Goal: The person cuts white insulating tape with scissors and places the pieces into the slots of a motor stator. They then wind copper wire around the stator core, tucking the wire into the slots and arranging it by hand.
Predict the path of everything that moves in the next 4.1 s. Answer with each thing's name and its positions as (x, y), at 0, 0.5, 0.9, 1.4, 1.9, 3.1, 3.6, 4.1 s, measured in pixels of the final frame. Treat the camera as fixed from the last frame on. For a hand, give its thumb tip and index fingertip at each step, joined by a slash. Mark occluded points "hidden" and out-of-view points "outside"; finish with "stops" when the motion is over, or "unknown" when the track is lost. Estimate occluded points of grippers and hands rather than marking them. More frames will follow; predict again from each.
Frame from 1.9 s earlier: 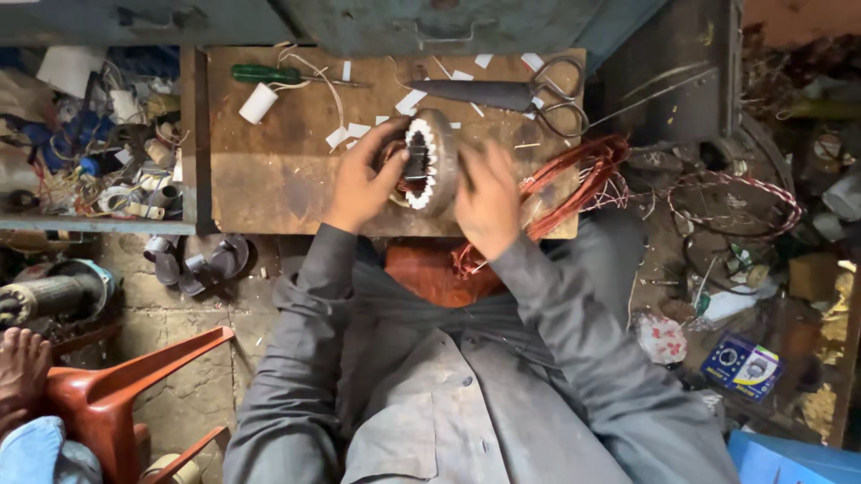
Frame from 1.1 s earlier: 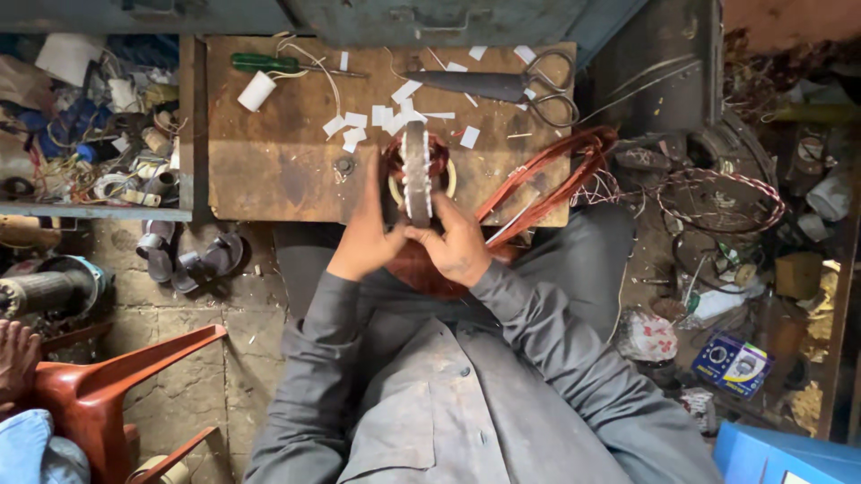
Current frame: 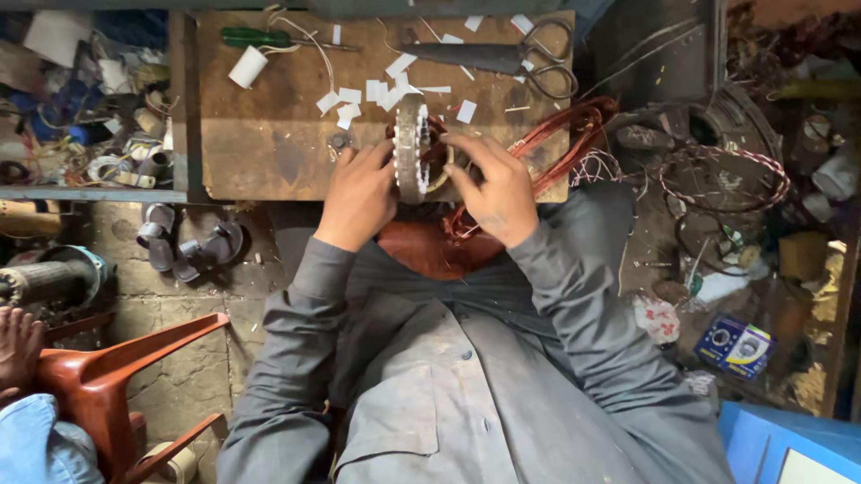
left hand: (385, 188)/(399, 158) (388, 169)/(393, 158) (393, 154)/(390, 139) (378, 119)/(366, 108) (429, 216)/(404, 172) (431, 210)/(410, 165) (429, 215)/(406, 177) (407, 200)/(396, 159)
right hand: (451, 171)/(451, 139) (441, 163)/(437, 140) (446, 188)/(432, 168) (447, 171)/(439, 157) (434, 169)/(443, 154) (438, 168)/(450, 151) stops

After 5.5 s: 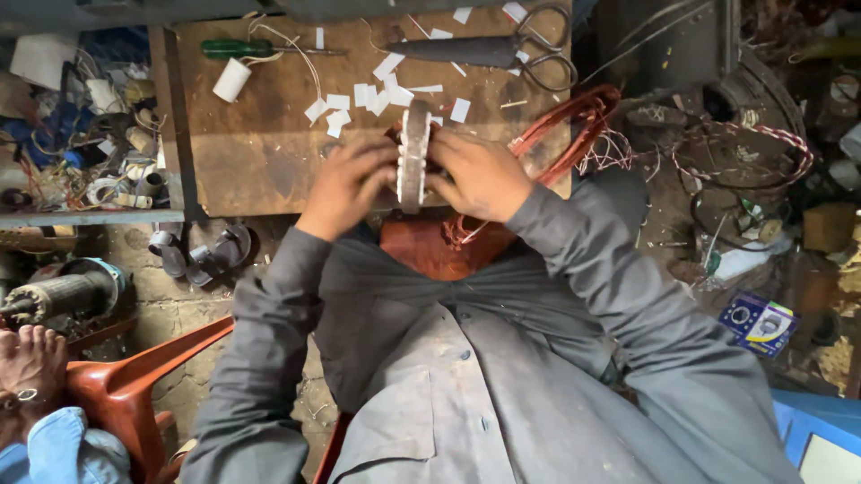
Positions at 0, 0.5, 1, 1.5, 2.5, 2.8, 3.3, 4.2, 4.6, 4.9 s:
round motor stator with white slot liners and copper winding: (413, 156) (407, 151) (405, 150) (402, 155) (404, 154) (403, 154) (401, 153) (396, 153) (405, 158) (406, 155)
left hand: (388, 178)/(392, 153) (378, 165)/(385, 148) (380, 158)/(384, 145) (382, 130)/(382, 127) (382, 134)/(391, 128) (379, 144)/(387, 134) (389, 160)/(392, 134) (373, 174)/(388, 155) (376, 166)/(379, 156) (389, 165)/(384, 150)
right hand: (431, 180)/(426, 146) (425, 172)/(433, 155) (425, 169)/(428, 149) (441, 194)/(414, 164) (436, 196)/(417, 161) (441, 196)/(418, 159) (441, 187)/(427, 151) (427, 182)/(423, 161) (437, 181)/(452, 173) (430, 168)/(443, 154)

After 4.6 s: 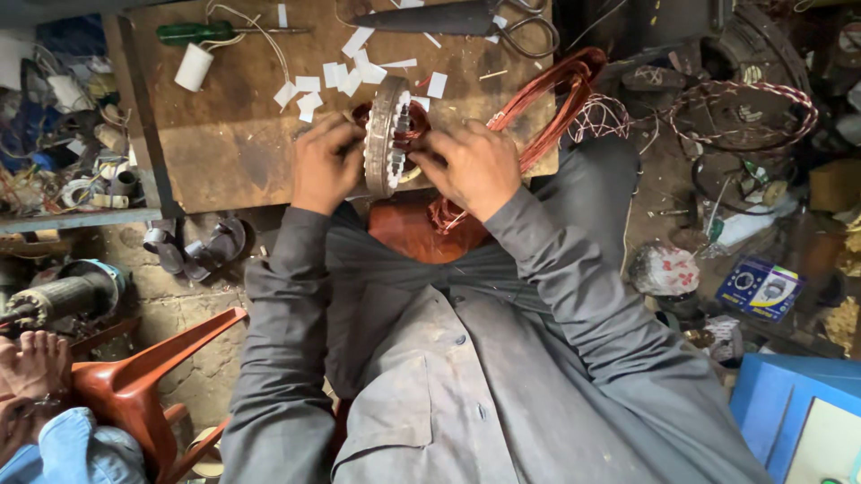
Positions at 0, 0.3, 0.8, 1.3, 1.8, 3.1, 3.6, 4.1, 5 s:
left hand: (356, 146)/(358, 135) (369, 144)/(363, 128) (355, 153)/(353, 134) (370, 196)/(371, 160) (383, 194)/(350, 164) (354, 117)/(354, 112) (355, 138)/(353, 112) (357, 153)/(355, 138) (358, 153)/(354, 143)
right hand: (419, 158)/(435, 149) (411, 145)/(424, 128) (408, 157)/(415, 145) (411, 157)/(415, 139) (405, 153)/(410, 137) (418, 185)/(395, 157) (414, 163)/(396, 136) (412, 155)/(398, 138) (407, 158)/(408, 141)

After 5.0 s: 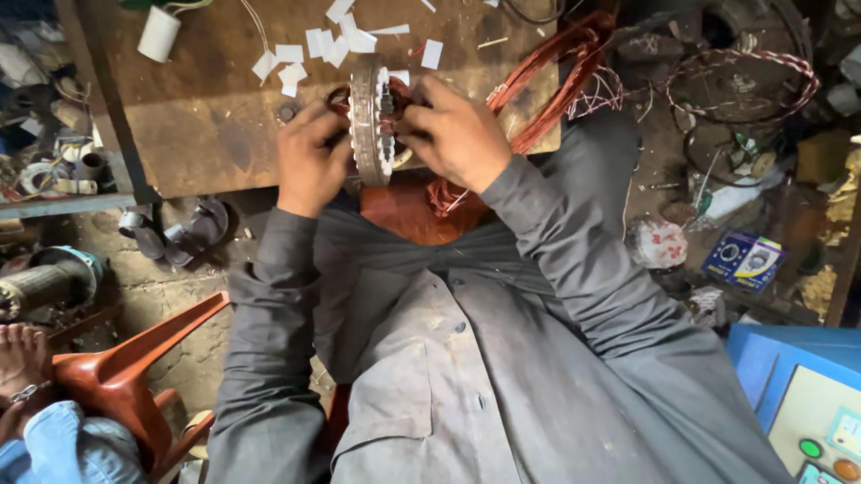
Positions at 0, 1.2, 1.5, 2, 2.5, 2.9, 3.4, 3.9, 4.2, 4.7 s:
left hand: (349, 136)/(344, 125) (358, 184)/(345, 156) (375, 174)/(351, 141) (386, 180)/(341, 122) (312, 151)/(284, 115) (339, 144)/(341, 129) (344, 145)/(350, 128) (364, 145)/(361, 124) (341, 144)/(343, 128) (369, 181)/(361, 135)
right hand: (404, 142)/(404, 124) (416, 135)/(402, 121) (410, 134)/(400, 117) (425, 139)/(404, 125) (397, 138)/(396, 112) (421, 134)/(408, 117) (383, 144)/(377, 126) (406, 142)/(407, 119) (401, 147)/(395, 129) (403, 133)/(410, 120)

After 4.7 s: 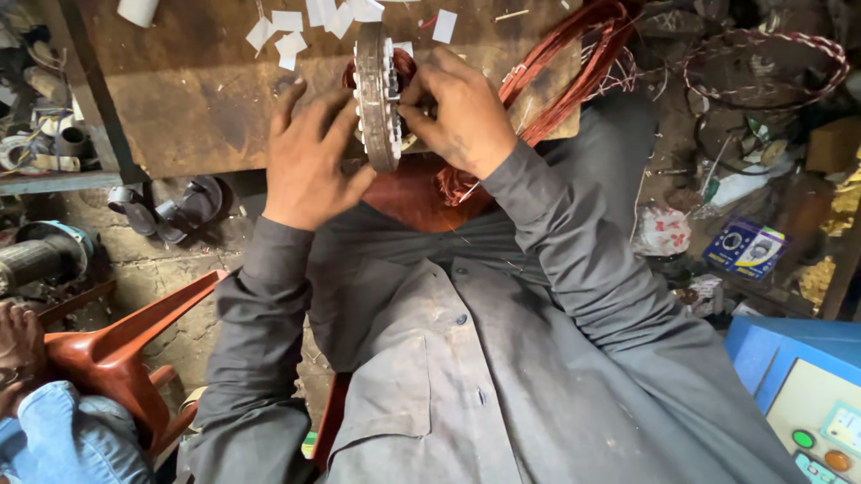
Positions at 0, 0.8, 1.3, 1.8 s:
left hand: (371, 165)/(362, 116) (372, 156)/(354, 116) (368, 159)/(352, 115) (368, 171)/(369, 133)
right hand: (408, 114)/(415, 100) (406, 130)/(403, 112) stops

